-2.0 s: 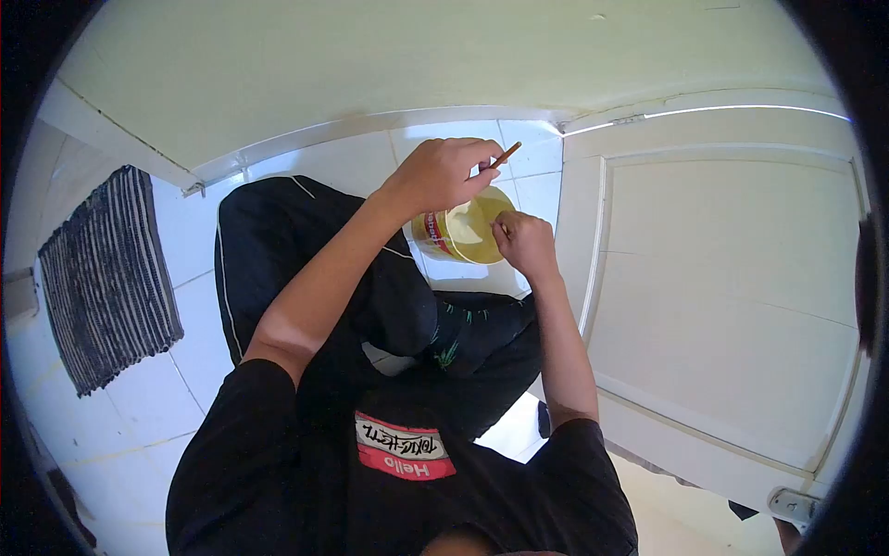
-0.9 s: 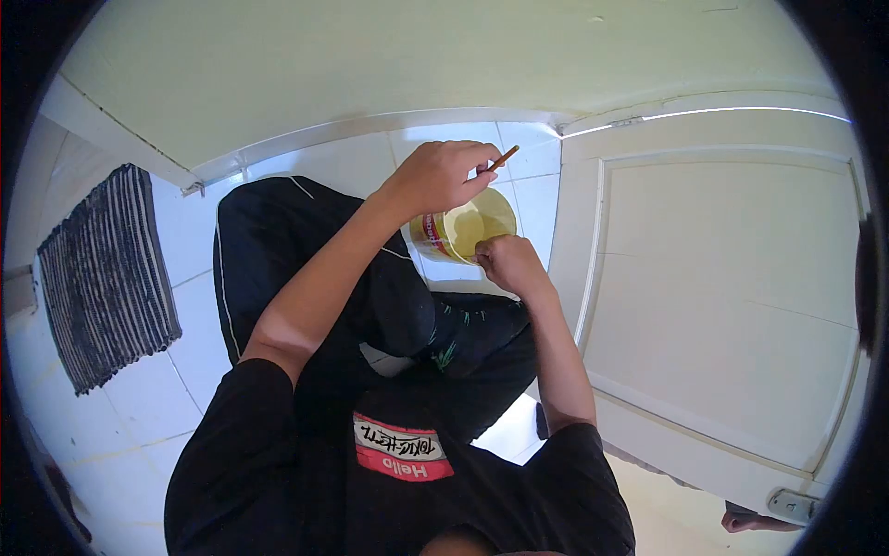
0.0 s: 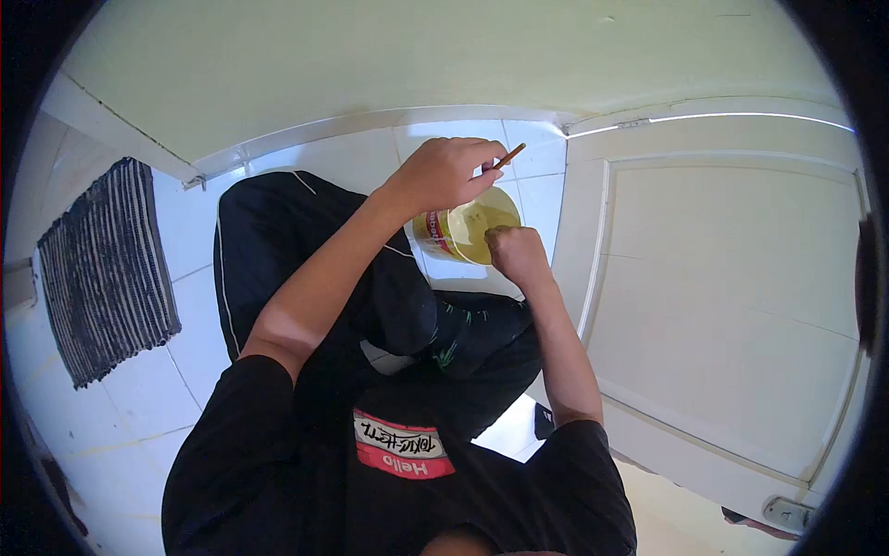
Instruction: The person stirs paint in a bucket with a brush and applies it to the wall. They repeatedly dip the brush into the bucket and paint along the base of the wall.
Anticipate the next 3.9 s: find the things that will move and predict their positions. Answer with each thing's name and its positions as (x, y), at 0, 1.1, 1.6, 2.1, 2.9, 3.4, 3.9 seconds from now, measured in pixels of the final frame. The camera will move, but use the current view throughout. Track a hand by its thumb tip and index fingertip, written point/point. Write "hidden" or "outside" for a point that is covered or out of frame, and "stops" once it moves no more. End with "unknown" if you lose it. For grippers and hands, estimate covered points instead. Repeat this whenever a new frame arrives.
right hand: (496, 244)/(498, 246) (491, 219)/(500, 222) (485, 239)/(490, 242) (487, 257)/(489, 259) (492, 216)/(501, 222) (475, 242)/(481, 243) (491, 247)/(497, 250)

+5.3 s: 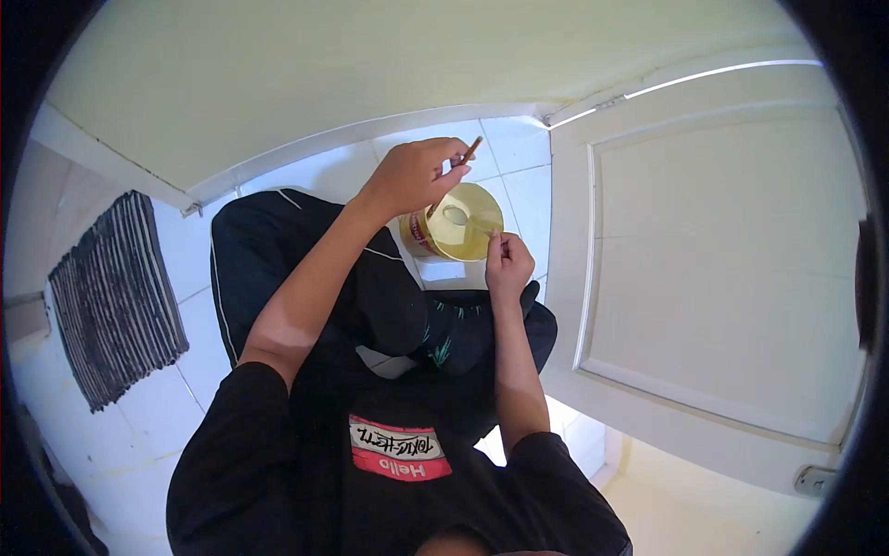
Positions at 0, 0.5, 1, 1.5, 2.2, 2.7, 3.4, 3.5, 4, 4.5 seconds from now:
long wooden-handled paintbrush: (457, 167) (469, 210) (468, 223) (483, 228) (485, 236) (496, 246) stops
paint-coated metal stirring spoon: (479, 227) (487, 235) (497, 236) (493, 236) (496, 240) (499, 241) stops
left hand: (464, 170)/(463, 160) (468, 199)/(462, 191) (462, 214)/(454, 206) (479, 223)/(470, 216) (484, 233)/(478, 228) (495, 244)/(489, 235) stops
right hand: (497, 234)/(497, 242) (505, 236)/(504, 243) (508, 238)/(506, 246) (503, 237)/(503, 246) (506, 241)/(505, 249) stops

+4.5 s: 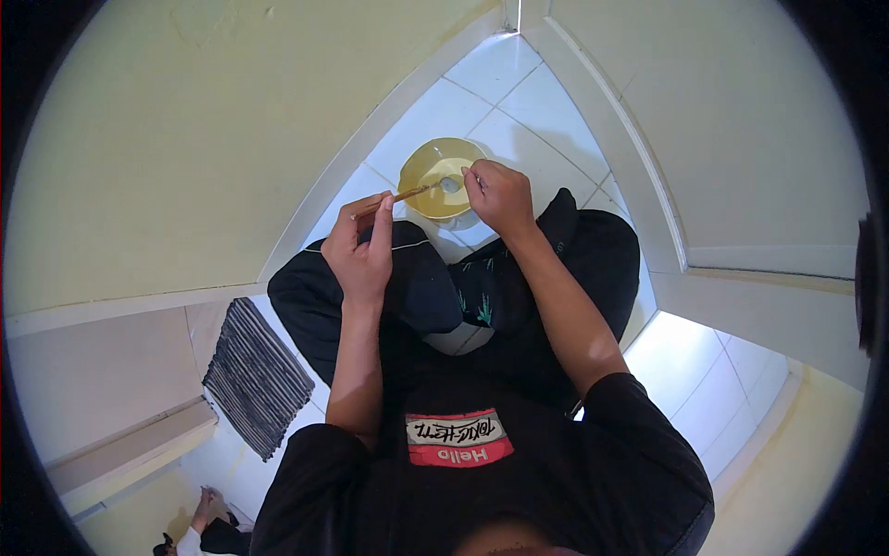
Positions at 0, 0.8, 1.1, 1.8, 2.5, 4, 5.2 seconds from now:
long wooden-handled paintbrush: (396, 197) (404, 199) (405, 203) (396, 194) (366, 178) (342, 186) (340, 183)
paint-coated metal stirring spoon: (460, 177) (461, 176) (462, 176) (461, 178) (444, 196) hidden hidden
left hand: (386, 202)/(379, 198) (392, 203)/(388, 196) (397, 204)/(391, 200) (390, 191)/(385, 188) (370, 183)/(366, 173) (345, 187)/(343, 180) (339, 184)/(340, 171)
right hand: (468, 172)/(477, 179) (469, 171)/(479, 178) (470, 171)/(479, 178) (468, 174)/(478, 181) (454, 191)/(465, 192) (437, 206)/(448, 203) (424, 210)/(438, 209)

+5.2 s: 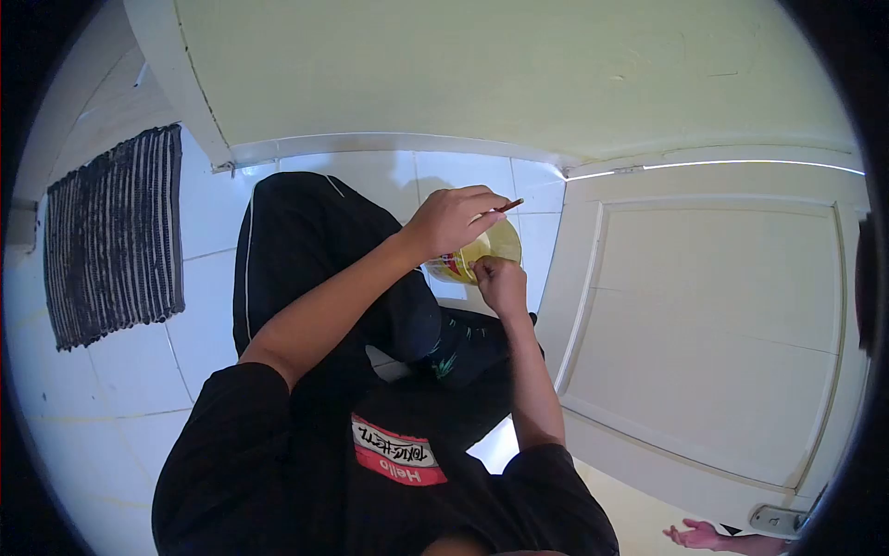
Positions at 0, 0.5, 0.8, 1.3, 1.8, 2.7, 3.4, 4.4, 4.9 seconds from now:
long wooden-handled paintbrush: (493, 211) (494, 210) (494, 209) (495, 207) (498, 206) (501, 233) (519, 251) (539, 271) (540, 276)
left hand: (496, 215)/(502, 205) (497, 213)/(502, 204) (498, 214)/(502, 204) (499, 212)/(503, 200) (501, 214)/(504, 204) (505, 240)/(502, 228) (516, 257)/(514, 247) (412, 222)/(402, 209) (411, 222)/(398, 211)
right hand: (475, 266)/(480, 272) (503, 249)/(510, 259) (502, 241)/(504, 251) (478, 262)/(482, 267) (499, 265)/(506, 269) (504, 268)/(512, 258) (507, 265)/(512, 254) (541, 270)/(534, 274) (539, 275)/(532, 273)

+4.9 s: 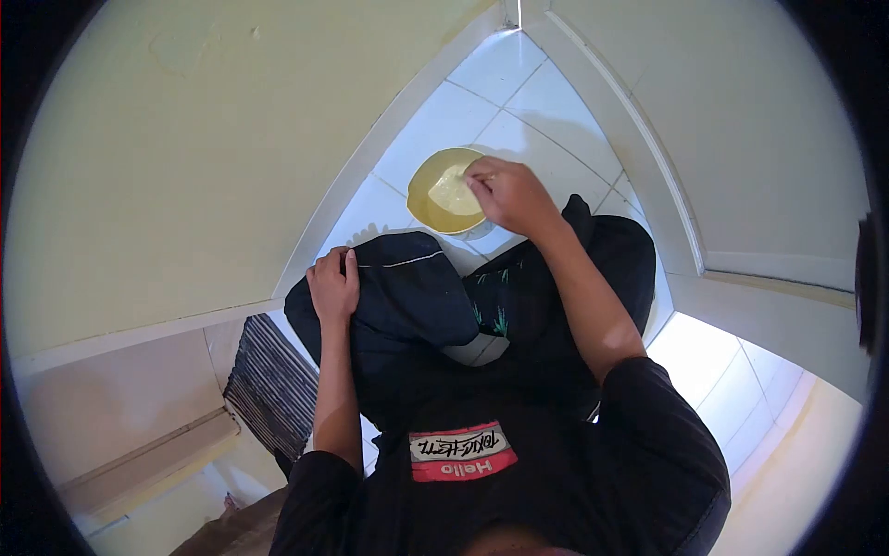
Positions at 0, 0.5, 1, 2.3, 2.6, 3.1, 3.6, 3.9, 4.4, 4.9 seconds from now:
long wooden-handled paintbrush: (481, 177) (474, 181) (476, 183) (512, 151) (516, 147) (547, 120) (512, 27) (537, 38) (530, 56) (524, 57)
left hand: (351, 253)/(347, 251) (352, 253)/(347, 252) (354, 253)/(348, 254) (354, 254)/(348, 256) (354, 254)/(349, 255) (353, 243)/(353, 248) (415, 139)/(419, 147) (435, 147)/(434, 157) (440, 158)/(438, 172) (433, 140)/(434, 147)
right hand: (471, 181)/(474, 182) (470, 189)/(473, 191) (467, 188)/(471, 187) (498, 154)/(500, 158) (498, 145)/(506, 150) (597, 104)/(583, 115) (551, 30)/(537, 28) (554, 41)/(550, 43) (529, 53)/(527, 54) (521, 51)/(520, 53)

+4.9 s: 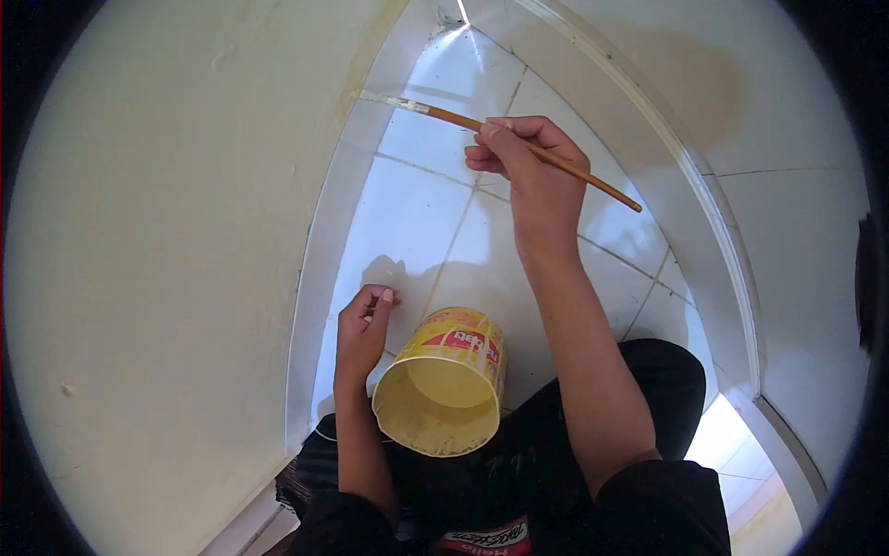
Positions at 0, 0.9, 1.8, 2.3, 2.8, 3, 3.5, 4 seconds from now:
left hand: (389, 293)/(395, 295) (393, 294)/(394, 274) (422, 299)/(418, 264) stops
right hand: (492, 124)/(490, 126) (493, 126)/(487, 133) (489, 128)/(485, 137) (485, 128)/(481, 137) (483, 132)/(479, 140) stops

